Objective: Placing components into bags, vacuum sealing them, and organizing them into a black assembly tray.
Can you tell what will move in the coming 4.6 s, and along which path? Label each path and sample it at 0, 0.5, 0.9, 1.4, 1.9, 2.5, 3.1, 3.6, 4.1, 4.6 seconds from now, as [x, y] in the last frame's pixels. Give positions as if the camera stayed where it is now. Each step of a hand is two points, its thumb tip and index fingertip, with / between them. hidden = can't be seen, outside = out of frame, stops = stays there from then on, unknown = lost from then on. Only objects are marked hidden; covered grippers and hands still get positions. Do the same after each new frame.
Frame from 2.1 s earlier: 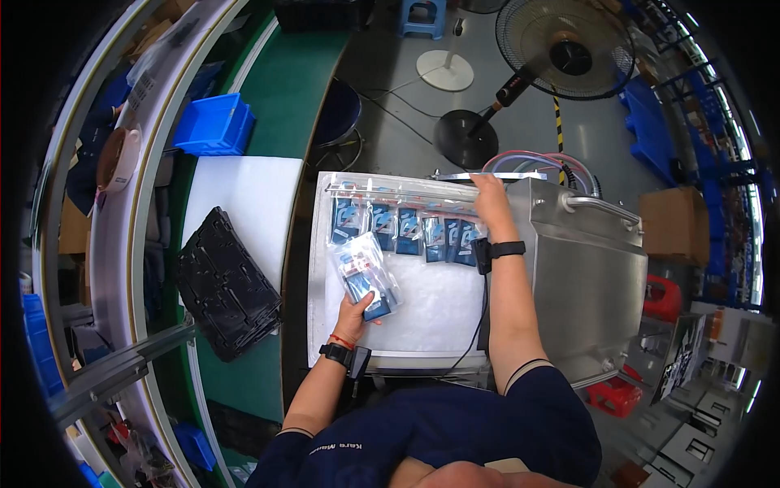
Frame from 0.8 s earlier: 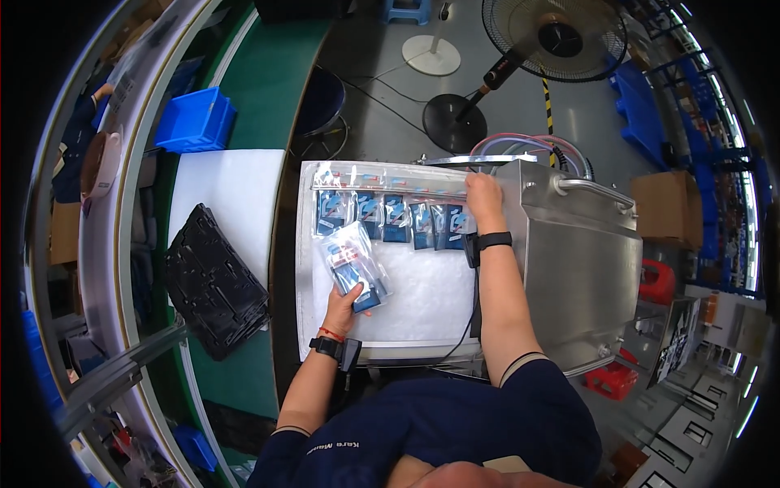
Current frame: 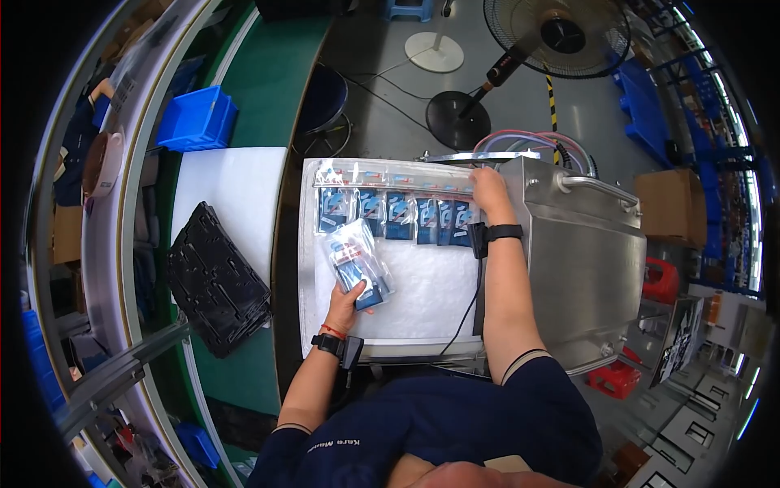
bunch of clear bags with blue components: [358, 265] [338, 264] [337, 306] [331, 369] [326, 369] [326, 367] [326, 351] [297, 367] [306, 362] [319, 347]
left hand: [363, 283]/[359, 271] [352, 282]/[350, 270] [355, 341]/[347, 309] [332, 378]/[335, 353] [328, 375]/[329, 356] [329, 371]/[331, 351] [321, 351]/[325, 335] [293, 365]/[297, 353] [303, 362]/[308, 349] [327, 350]/[329, 335]
right hand: [473, 182]/[473, 180] [431, 218]/[439, 210] [367, 305]/[359, 286] [312, 288]/[319, 247] unknown

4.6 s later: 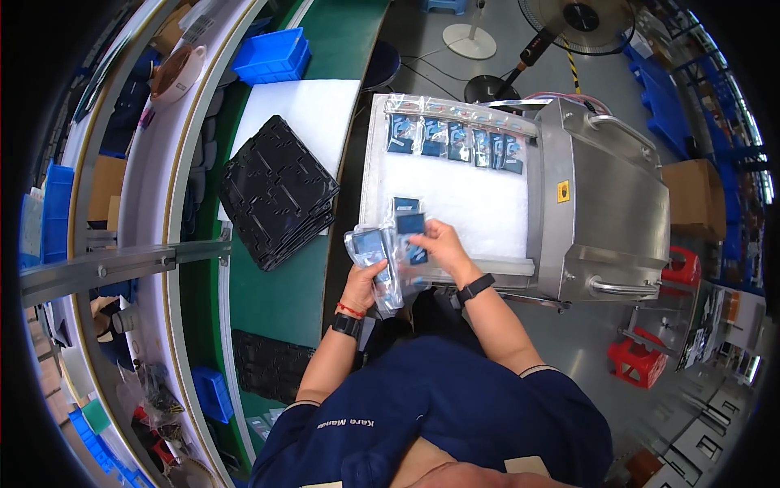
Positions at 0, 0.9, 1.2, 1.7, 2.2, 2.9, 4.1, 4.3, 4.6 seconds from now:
bunch of clear bags with blue components: [375, 261] [410, 248] [405, 245] [407, 246] [417, 242] [397, 244] [449, 236] [442, 235] [473, 228]
clear bag with blue component: [411, 242] [441, 219] stops
clear bag with blue component: hidden [437, 235] [459, 230] [475, 232] [474, 230] [462, 227] [462, 219] stops
clear bag with blue component: hidden hidden hidden hidden hidden hidden [493, 230] [506, 234] [526, 228]
left hand: [384, 263]/[386, 251] [423, 258]/[423, 239] [411, 253]/[411, 236] [407, 255]/[409, 235] [418, 253]/[418, 231] [398, 255]/[398, 233] [451, 251]/[451, 237] [445, 247]/[442, 233] [473, 248]/[469, 234]
right hand: [410, 243]/[412, 238] [435, 238]/[438, 235] [460, 228]/[462, 223] [482, 230]/[489, 228] [482, 229]/[487, 228] [475, 221]/[479, 223] [479, 233]/[480, 226] [499, 236]/[511, 231] [473, 241]/[475, 234]

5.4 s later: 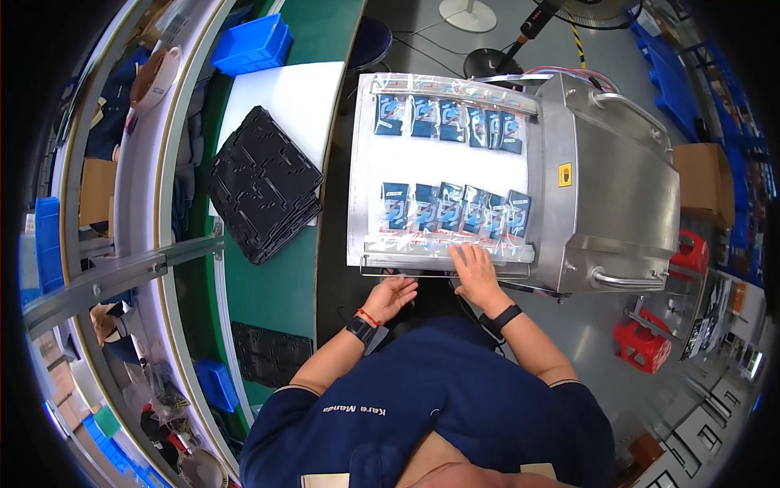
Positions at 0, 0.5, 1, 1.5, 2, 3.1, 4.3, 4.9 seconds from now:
metal wire bag clamp: [436, 276] [441, 255] [444, 242] [448, 242] [448, 242] [448, 242] [448, 242] hidden
steel vacuum sealer lid: [615, 185] [615, 185] [615, 185] [615, 185] [615, 185] [615, 185] [616, 189] [488, 151]
left hand: [401, 278]/[407, 277] [407, 273]/[411, 262] [419, 259]/[430, 246] [433, 262]/[435, 256] [457, 266]/[463, 260] [406, 264]/[413, 249] [381, 254]/[384, 245] [480, 274]/[485, 238]
right hand: [459, 289]/[453, 250] [470, 257]/[454, 245] [496, 265]/[493, 249] [501, 261]/[499, 252] [512, 262]/[512, 253] [516, 263]/[517, 256] [610, 258]/[617, 272] [448, 274]/[450, 254]

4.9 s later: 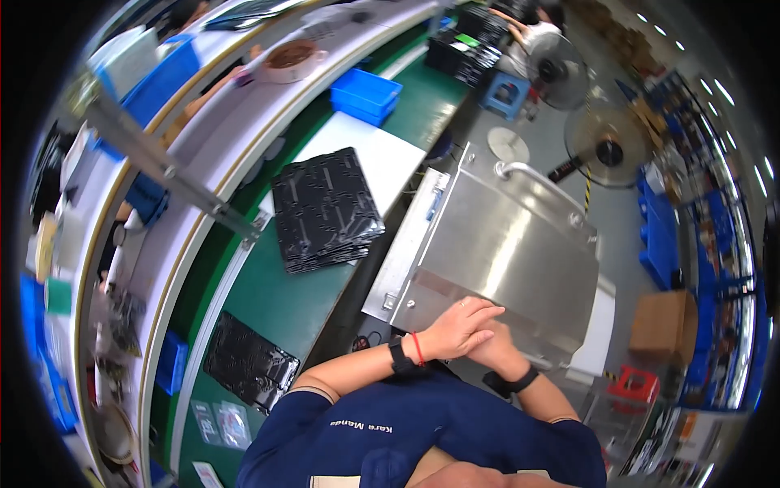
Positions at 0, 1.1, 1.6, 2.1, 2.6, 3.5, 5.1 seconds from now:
steel vacuum sealer lid: [506, 260] [482, 240] stops
stack of black plastic trays: [325, 209] [314, 214] [329, 206] [328, 200] [329, 213] [312, 262] [231, 371]
black plastic tray: [250, 361] [245, 367] [276, 358] [270, 312] [315, 193] hidden hidden
left hand: [491, 335]/[500, 310] [255, 393]/[242, 395] [274, 381]/[253, 381] [255, 346]/[241, 345] [294, 221]/[280, 224] [309, 306]/[300, 282] [246, 398]/[231, 388]
right hand: [458, 336]/[463, 323] [363, 244]/[373, 226] [349, 227]/[366, 205] [358, 193]/[374, 197] [370, 176]/[368, 195] [360, 251]/[348, 236] [250, 351]/[230, 332]

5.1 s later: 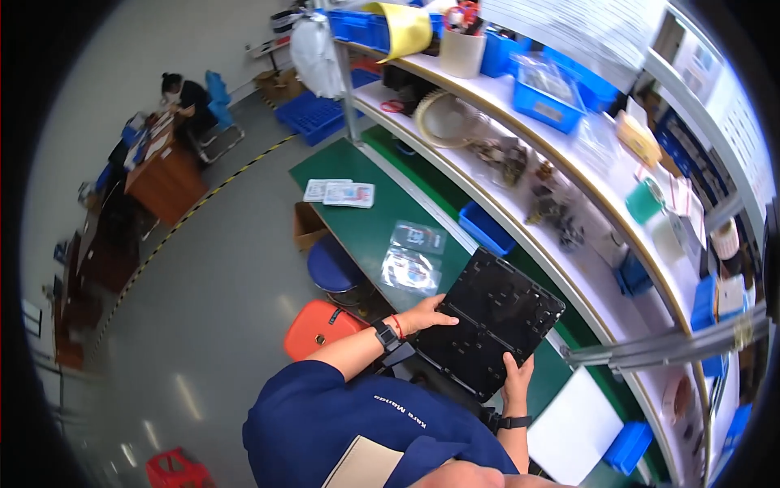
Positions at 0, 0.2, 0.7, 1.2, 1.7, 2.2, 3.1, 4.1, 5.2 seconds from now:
stack of black plastic trays: [490, 323] [459, 293] [408, 229] [341, 179] [332, 171] [332, 171] hidden hidden hidden
white flat packets: [339, 193] [339, 193] [341, 200] [375, 232] [365, 219] [371, 212] hidden hidden hidden
left hand: [456, 323]/[462, 303] [401, 275]/[403, 264] [342, 199]/[326, 183] [359, 220]/[354, 214] [362, 219]/[349, 210] [325, 275]/[306, 263] [300, 429]/[303, 432] unknown
right hand: [505, 355]/[522, 337] [488, 321]/[498, 303] [448, 247]/[452, 245] [367, 180]/[365, 184] [342, 178]/[353, 189] [397, 306]/[396, 305] [304, 348]/[302, 342] [175, 439]/[174, 438] outside

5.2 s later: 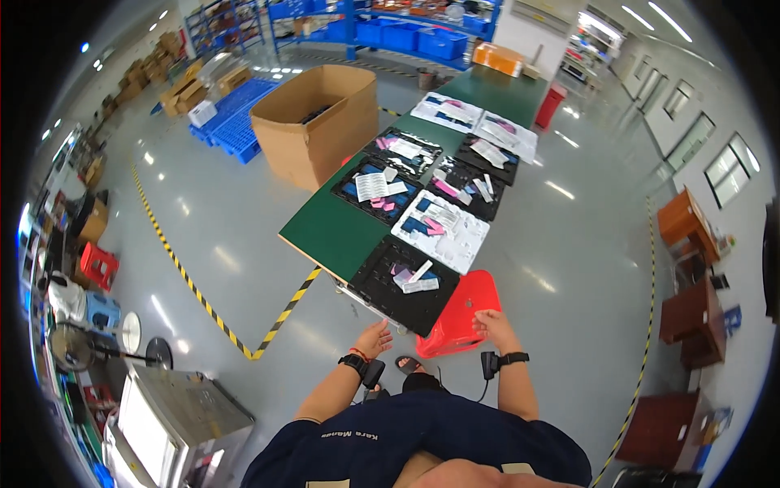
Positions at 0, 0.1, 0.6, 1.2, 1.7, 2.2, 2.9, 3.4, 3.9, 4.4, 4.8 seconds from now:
black tray with purple parts and labels: [405, 284] [405, 284] [399, 294] [378, 330] [364, 357] [402, 298] [420, 274] [420, 275] [419, 282] stops
white tray with parts and labels: [440, 229] [440, 229] [445, 242] [444, 256] [416, 283] [440, 259] [465, 234] stops
black tray with pink strip and labels: [466, 188] [466, 188] [466, 188] [466, 188] [466, 188] [466, 188] [466, 188] [466, 188] [473, 191] [468, 205] [422, 239]
left hand: [385, 321]/[386, 325] [385, 317]/[387, 322] [377, 330]/[378, 331] [362, 364]/[365, 359] [349, 386]/[353, 379] [376, 325]/[383, 323] [397, 279]/[390, 275] [397, 288]/[380, 271] [368, 283]/[362, 273] [391, 264]/[388, 262] [382, 291]/[366, 272]
right hand: [478, 316]/[475, 317] [478, 290]/[476, 294] [467, 269]/[465, 268] [474, 278]/[470, 274] [447, 296]/[442, 290] [448, 295]/[447, 290] [449, 306]/[455, 308] [486, 240]/[494, 243] [497, 241]/[498, 240] [500, 274]/[503, 268] [463, 302]/[465, 294]

